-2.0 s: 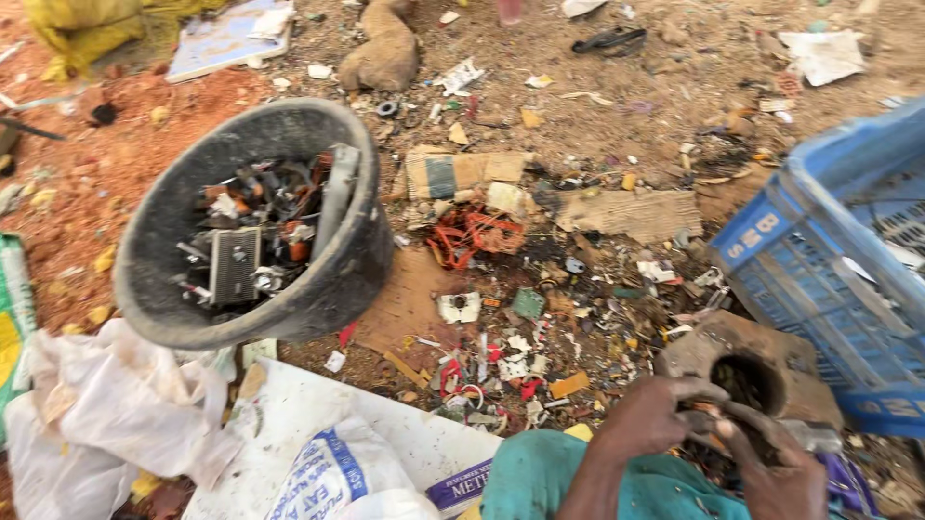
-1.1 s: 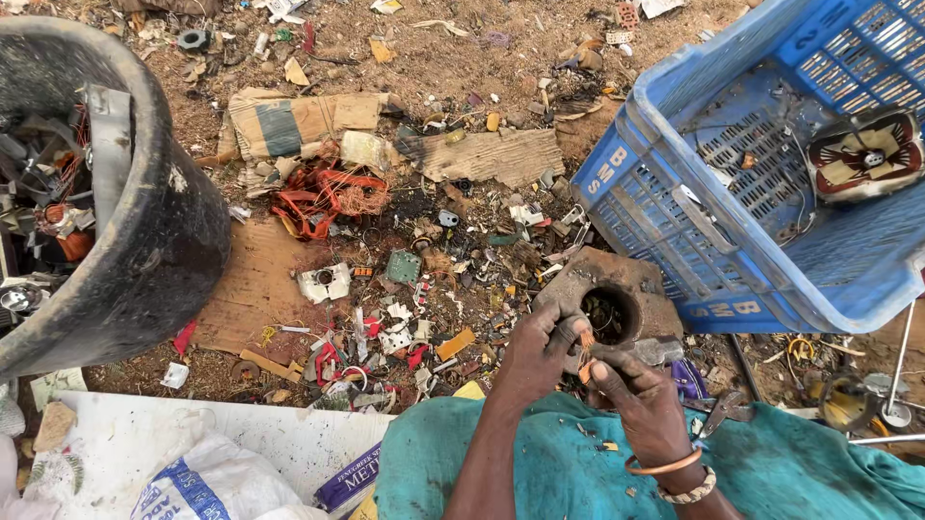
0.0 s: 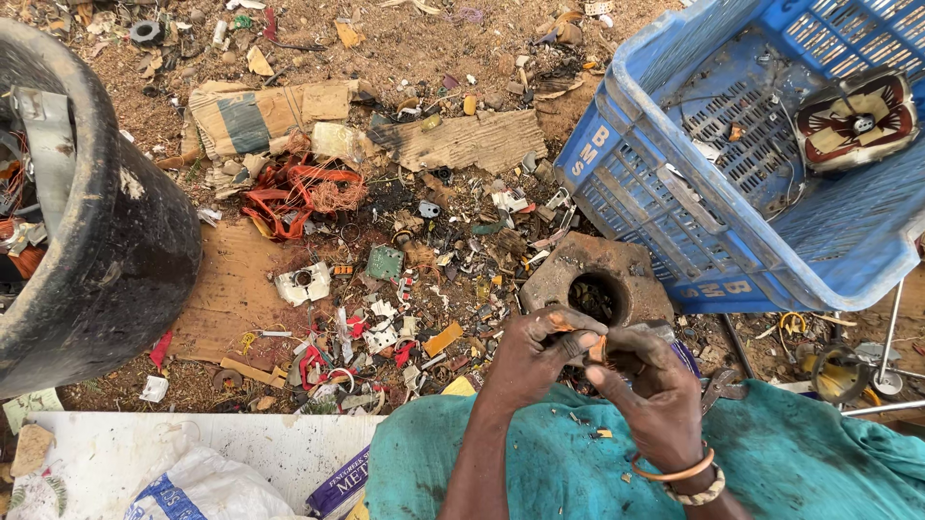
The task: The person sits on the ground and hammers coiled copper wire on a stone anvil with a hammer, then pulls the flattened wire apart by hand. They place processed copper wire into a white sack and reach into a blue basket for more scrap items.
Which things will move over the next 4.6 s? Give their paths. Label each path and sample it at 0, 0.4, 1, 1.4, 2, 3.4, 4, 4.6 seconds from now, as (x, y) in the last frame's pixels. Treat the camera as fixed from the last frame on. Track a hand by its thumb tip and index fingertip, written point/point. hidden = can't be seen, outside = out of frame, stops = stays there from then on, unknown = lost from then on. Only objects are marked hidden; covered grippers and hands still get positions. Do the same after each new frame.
tangled copper wire bundle: (590, 342) (584, 334) (583, 336) (581, 333) (576, 327) (579, 342) (575, 312) (568, 359)
left hand: (594, 337)/(598, 329) (594, 332)/(594, 325) (593, 334)/(592, 331) (593, 330)/(592, 325) (572, 303)/(569, 301) (563, 301)/(565, 289) (596, 322)/(601, 312) (548, 297)/(558, 303)
right hand: (600, 372)/(611, 333) (599, 361)/(611, 336) (597, 363)/(608, 343) (594, 362)/(607, 348) (585, 360)/(605, 353) (600, 373)/(604, 360) (599, 343)/(603, 330) (603, 388)/(598, 380)

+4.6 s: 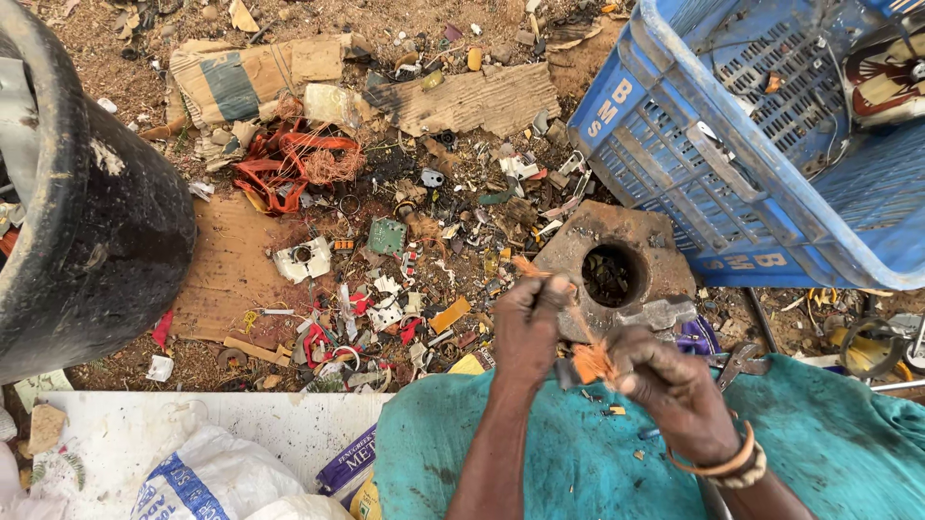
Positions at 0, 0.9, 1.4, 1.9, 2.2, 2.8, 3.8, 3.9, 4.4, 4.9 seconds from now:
tangled copper wire bundle: (585, 347) (620, 328) (631, 325) (635, 346) (627, 344) (620, 327) (619, 338) (627, 338) (628, 318) (629, 328)
left hand: (565, 281)/(576, 287) (627, 342)/(614, 298) (624, 330)/(633, 309) (632, 333)/(635, 318) (623, 321)/(625, 315) (596, 303)/(603, 294) (598, 312)/(603, 292) (600, 314)/(607, 293) (610, 310)/(616, 297) (617, 325)/(616, 307)
right hand: (623, 378)/(617, 369) (645, 322)/(642, 310) (688, 359)/(708, 305) (644, 354)/(653, 330) (640, 361)/(650, 335) (648, 363)/(649, 331) (682, 335)/(677, 305) (664, 335)/(665, 291) (631, 335)/(641, 313) (632, 346)/(640, 323)

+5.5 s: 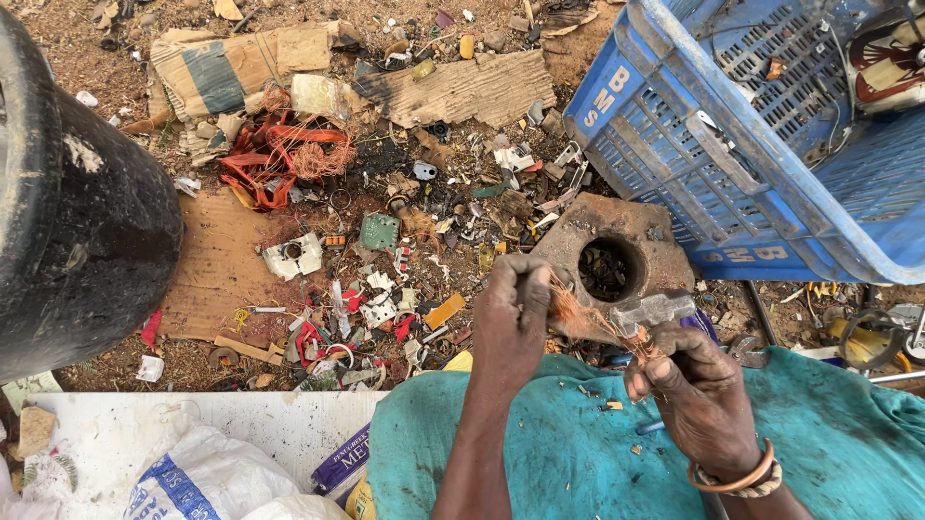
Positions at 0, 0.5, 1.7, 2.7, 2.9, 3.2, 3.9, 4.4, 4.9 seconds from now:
tangled copper wire bundle: (593, 321) (615, 351) (641, 318) (615, 305) (649, 321) (633, 316) (640, 310) (653, 315) (663, 313)
left hand: (541, 271)/(542, 273) (592, 313)/(594, 308) (544, 277)/(551, 294) (601, 289)/(582, 294) (621, 303)/(595, 290) (605, 301)/(598, 290) (523, 269)/(517, 272) (631, 328)/(624, 308) (615, 303)/(600, 297)
right hand: (658, 366)/(650, 353) (692, 349)/(685, 335) (728, 339)/(731, 329) (652, 338)/(658, 313) (645, 334)/(657, 314) (645, 337)/(642, 328) (683, 342)/(676, 342) (694, 340)/(689, 315) (669, 344)/(670, 305)

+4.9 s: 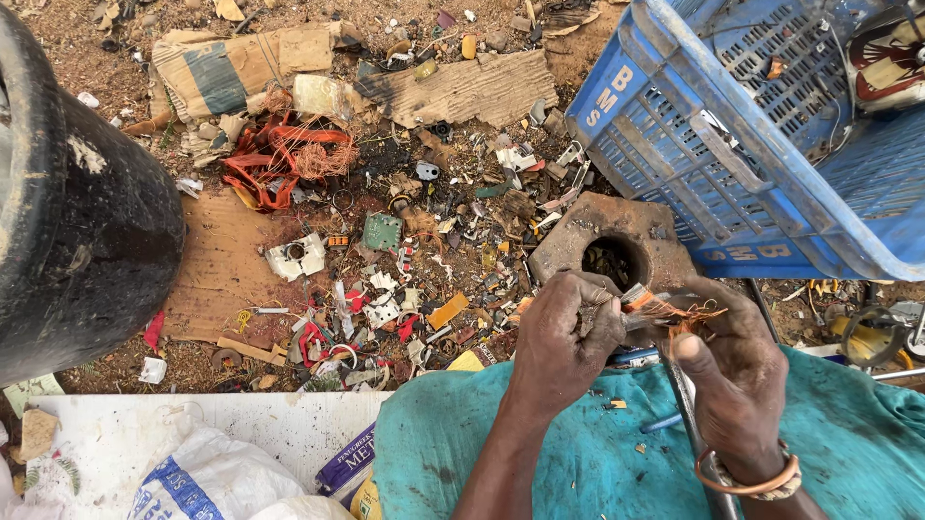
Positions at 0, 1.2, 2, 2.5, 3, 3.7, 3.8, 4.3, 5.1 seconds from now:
tangled copper wire bundle: (668, 312) (671, 340) (665, 335) (652, 331) (639, 330) (612, 338) (606, 339) (617, 322) (608, 327)
left hand: (620, 303)/(605, 296) (655, 340)/(651, 313) (578, 286)/(566, 264) (637, 299)/(625, 299) (607, 287)/(588, 285) (564, 276)/(573, 282) (575, 285)/(566, 279) (613, 309)/(600, 294) (625, 339)/(607, 308)
right hand: (674, 343)/(675, 305) (700, 344)/(704, 332) (717, 327)/(716, 320) (700, 339)/(701, 332) (678, 352)/(685, 347) (675, 331)/(687, 294) (677, 332)/(684, 298) (639, 345)/(647, 306) (650, 347)/(662, 337)

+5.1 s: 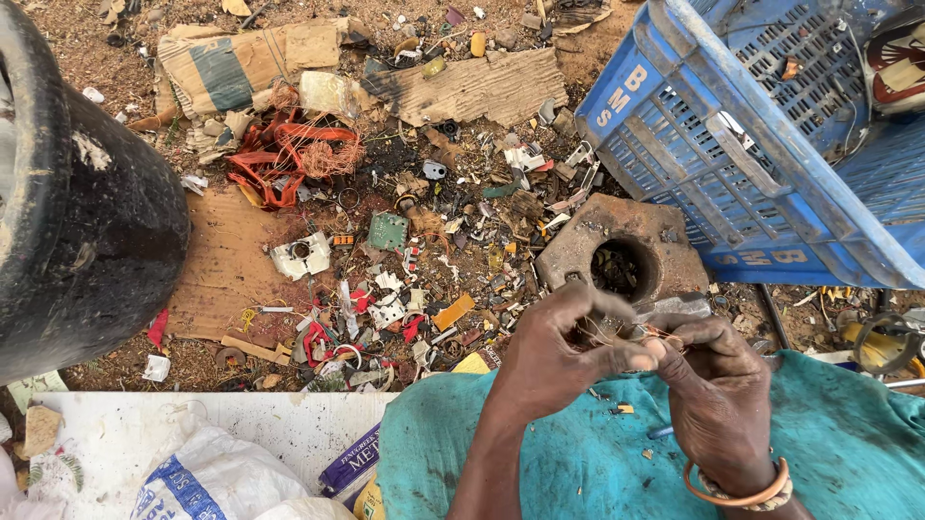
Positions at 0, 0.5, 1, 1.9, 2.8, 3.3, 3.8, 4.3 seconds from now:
tangled copper wire bundle: (619, 332) (598, 347) (626, 347) (623, 325) (566, 313) (571, 336) (597, 337) (556, 320)
small gray metal core: hidden (647, 336) (634, 333) (648, 310) (668, 316) (656, 331) (671, 326) (672, 319)
left hand: (638, 346)/(619, 313) (568, 284)/(569, 294) (621, 342)/(626, 316) (634, 314)/(637, 293) (517, 284)/(516, 279) (622, 335)/(604, 281) (606, 295)/(596, 296) (544, 295)/(536, 296)
right hand: (661, 353)/(674, 343) (671, 349)/(682, 349) (703, 341)/(708, 340) (642, 330)/(654, 306) (673, 335)/(690, 306) (653, 348)/(670, 312) (676, 342)/(685, 314) (684, 337)/(688, 309)

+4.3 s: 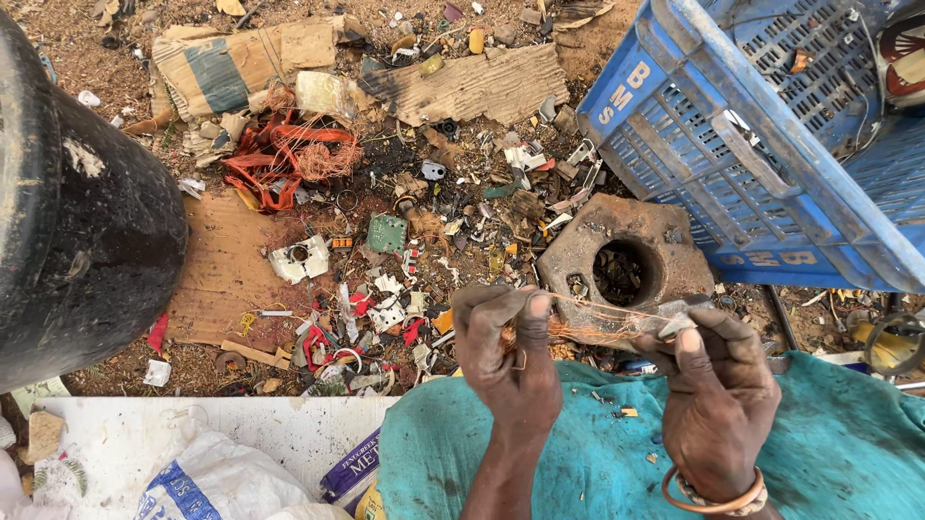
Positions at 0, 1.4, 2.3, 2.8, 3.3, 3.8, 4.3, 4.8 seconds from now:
tangled copper wire bundle: (556, 326) (615, 321) (586, 359) (558, 355) (529, 337) (531, 343) (586, 434) (499, 300)
small gray metal core: (676, 325) (673, 332) (655, 323) (645, 318) hidden hidden hidden hidden
left hand: (544, 302)/(536, 303) (620, 312)/(604, 295) (586, 314)/(585, 309) (547, 294)/(550, 295) (508, 264)/(509, 264) (493, 257)/(499, 262) (537, 329)/(579, 318) (474, 274)/(483, 262)
right hand: (689, 344)/(693, 315) (672, 351)/(687, 321) (647, 325)/(615, 298) (658, 331)/(654, 293) (712, 337)/(689, 312) (694, 340)/(685, 275) (667, 370)/(619, 355) (625, 401)/(625, 346)

